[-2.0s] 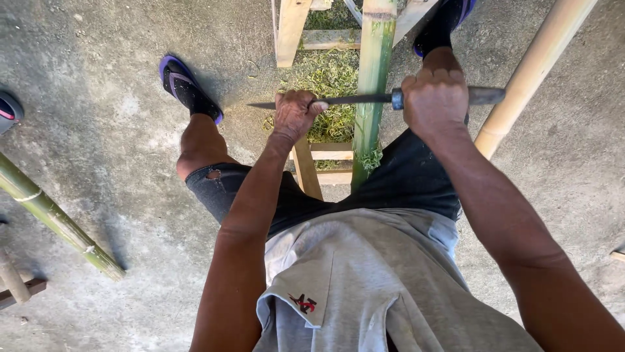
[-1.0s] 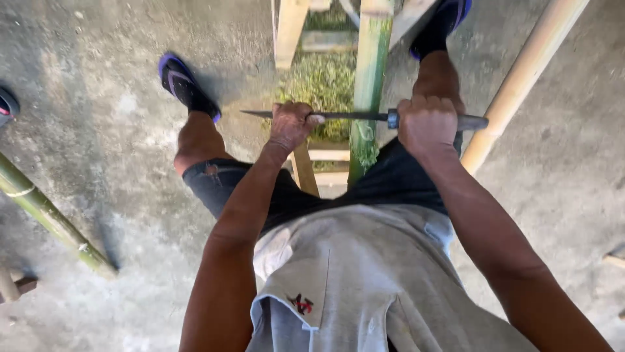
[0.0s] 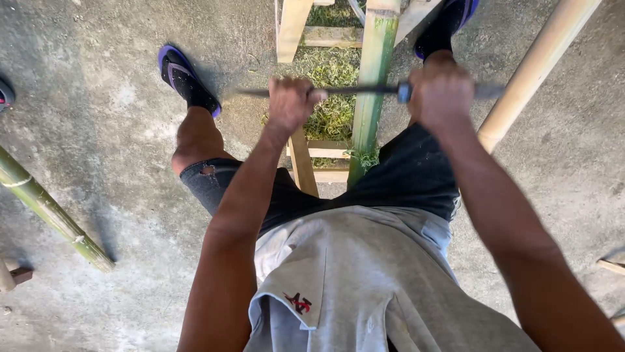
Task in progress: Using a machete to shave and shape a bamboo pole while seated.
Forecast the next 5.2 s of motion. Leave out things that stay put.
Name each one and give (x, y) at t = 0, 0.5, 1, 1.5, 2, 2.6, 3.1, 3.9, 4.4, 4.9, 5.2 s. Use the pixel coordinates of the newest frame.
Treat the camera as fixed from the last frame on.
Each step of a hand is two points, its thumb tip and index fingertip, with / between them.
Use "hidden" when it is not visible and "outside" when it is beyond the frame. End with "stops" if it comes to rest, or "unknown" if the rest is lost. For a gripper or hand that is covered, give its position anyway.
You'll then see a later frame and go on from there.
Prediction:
machete with wooden handle: (373, 90) (364, 137) (372, 88) (370, 86) (365, 120) (364, 155) (371, 54) (365, 121) (369, 118) (353, 70) (323, 134)
clump of green bamboo shavings: (363, 158) (363, 158) (363, 158) (363, 158) (363, 158) (363, 158) (363, 158) (363, 158) (363, 158) (363, 158) (358, 182)
left hand: (329, 90)/(309, 98) (326, 131)/(309, 138) (322, 101)/(313, 98) (323, 92)/(309, 98) (320, 113)/(309, 113) (327, 152)/(314, 148) (324, 61)/(304, 62) (327, 137)/(310, 139) (331, 131)/(314, 129) (319, 109)/(298, 118) (287, 176)/(267, 183)
right hand: (417, 85)/(426, 87) (405, 143)/(408, 140) (412, 89)/(417, 92) (409, 87)/(412, 89) (408, 121)/(409, 121) (400, 156)/(402, 153) (421, 43)/(426, 41) (406, 137)/(409, 135) (412, 116)/(411, 112) (363, 143)/(392, 134) (349, 171)/(373, 172)

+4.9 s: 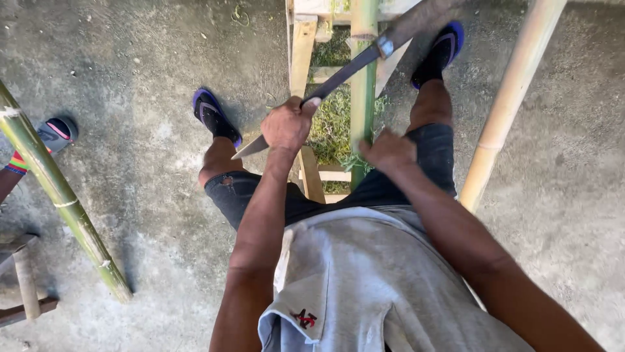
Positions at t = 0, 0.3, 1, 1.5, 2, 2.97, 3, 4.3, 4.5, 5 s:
machete with wooden handle: (347, 71) (320, 120) (283, 128) (344, 126) (372, 59) (340, 71) (340, 73) (347, 65) (353, 60) (356, 60)
clump of green bamboo shavings: (355, 161) (355, 174) (302, 156) hidden hidden hidden hidden hidden hidden hidden
left hand: (319, 104)/(302, 115) (287, 156)/(271, 166) (264, 170)/(256, 182) (316, 141)/(293, 143) (380, 159)/(349, 118) (287, 101)/(280, 88) (286, 98)/(280, 87) (293, 69)/(288, 69) (295, 75)/(289, 77) (301, 83)/(295, 79)
right hand: (360, 139)/(387, 135) (348, 168)/(372, 173) (312, 164)/(315, 155) (361, 138)/(355, 109) (359, 85)/(356, 90) (400, 66)/(407, 13) (402, 67)/(408, 19) (423, 55)/(424, 54) (418, 57)/(423, 60) (426, 52)/(426, 51)

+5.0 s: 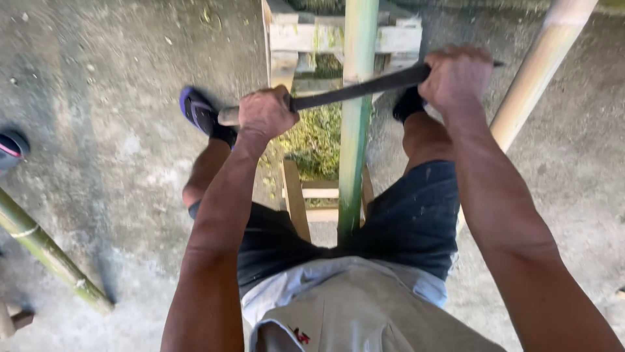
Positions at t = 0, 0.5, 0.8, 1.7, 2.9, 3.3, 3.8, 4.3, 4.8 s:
machete with wooden handle: (352, 93) (349, 102) (348, 110) (348, 120) (347, 125) (349, 89) (346, 63) (350, 77) (349, 86)
left hand: (292, 119)/(285, 114) (292, 125)/(285, 120) (291, 133)/(285, 125) (291, 127)/(285, 115) (284, 119)/(281, 112) (308, 127)/(296, 115) (311, 89)/(288, 95) (311, 101)/(288, 108) (311, 105)/(289, 114)
right hand: (430, 84)/(429, 82) (424, 88)/(425, 88) (413, 131)/(420, 125) (417, 102)/(418, 102) (414, 98)/(414, 88) (422, 68)/(425, 55) (411, 71)/(426, 58) (401, 91)/(416, 74) (401, 92)/(417, 72)

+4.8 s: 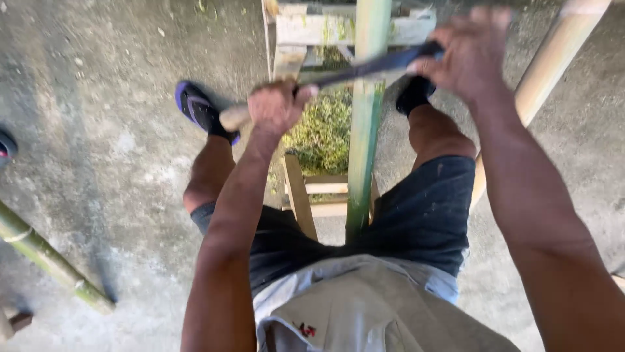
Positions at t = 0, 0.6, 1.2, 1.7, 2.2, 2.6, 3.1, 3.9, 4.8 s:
machete with wooden handle: (356, 71) (358, 67) (360, 84) (359, 107) (355, 47) (352, 91) (344, 66) (343, 69) (345, 76)
left hand: (316, 91)/(293, 101) (319, 99)/(302, 108) (315, 104)/(303, 108) (311, 120)/(299, 124) (315, 111)/(293, 115) (308, 96)/(286, 101) (319, 83)/(285, 92) (321, 86)/(287, 94) (315, 92)/(284, 102)
right hand: (412, 77)/(429, 55) (412, 56)/(430, 32) (405, 68)/(421, 37) (401, 94)/(423, 76) (414, 56)/(431, 36) (404, 84)/(420, 61) (402, 79)/(419, 66) (399, 83)/(411, 68) (399, 80)/(414, 63)

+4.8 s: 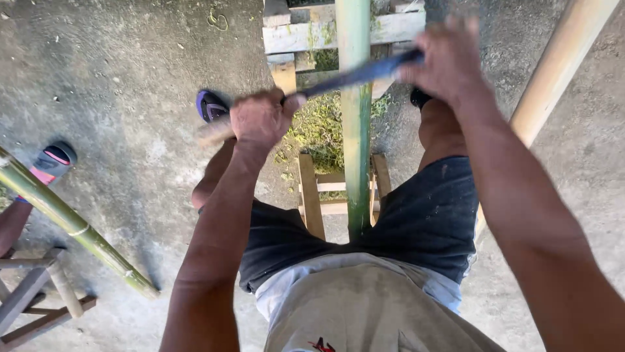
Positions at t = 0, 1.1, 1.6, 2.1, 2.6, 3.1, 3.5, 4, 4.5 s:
machete with wooden handle: (337, 83) (344, 91) (344, 89) (347, 87) (277, 112) (225, 199) (238, 208) (248, 215) (260, 175)
partly shaved green bamboo pole: (355, 115) (355, 115) (355, 115) (355, 115) (355, 115) (355, 115) (368, 140) (364, 133) (365, 123)
left hand: (305, 102)/(278, 112) (304, 107)/(288, 111) (304, 108)/(288, 114) (304, 120)/(291, 126) (305, 141)/(294, 150) (257, 217)/(259, 220) (257, 216)/(262, 219) (273, 224)/(270, 222) (288, 200)/(280, 195)
right hand: (395, 82)/(411, 63) (404, 73)/(418, 52) (396, 75)/(417, 60) (387, 76)/(405, 62) (360, 58)/(363, 30) (354, 211)/(350, 204) (360, 195)/(386, 168) (351, 198)/(364, 176) (355, 191)/(347, 168)

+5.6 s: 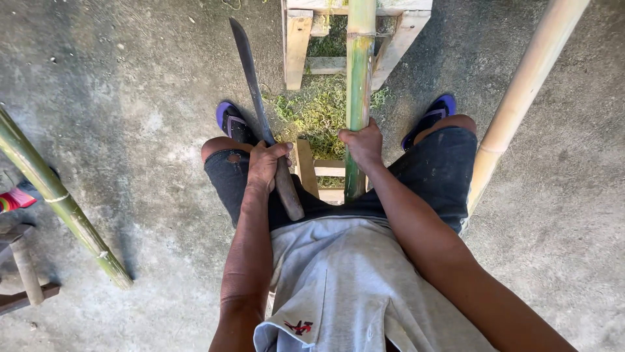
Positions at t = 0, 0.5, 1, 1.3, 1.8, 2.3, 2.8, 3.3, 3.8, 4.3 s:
machete with wooden handle: (264, 122) (264, 129) (321, 69) (324, 56) (307, 62) (300, 40) (297, 46) (331, 44) (335, 54) (349, 51)
partly shaved green bamboo pole: (358, 80) (363, 75) (353, 74) (344, 77) (350, 87) (347, 77) (352, 78) (360, 74) (362, 77) (367, 80)
left hand: (289, 145)/(279, 144) (290, 155)/(282, 152) (309, 121)/(294, 91) (266, 65)/(259, 63) (278, 57)/(268, 48) (258, 46)/(249, 37) (261, 58)/(255, 54) (272, 59)/(268, 56) (278, 68)/(280, 68) (281, 71)/(284, 68)

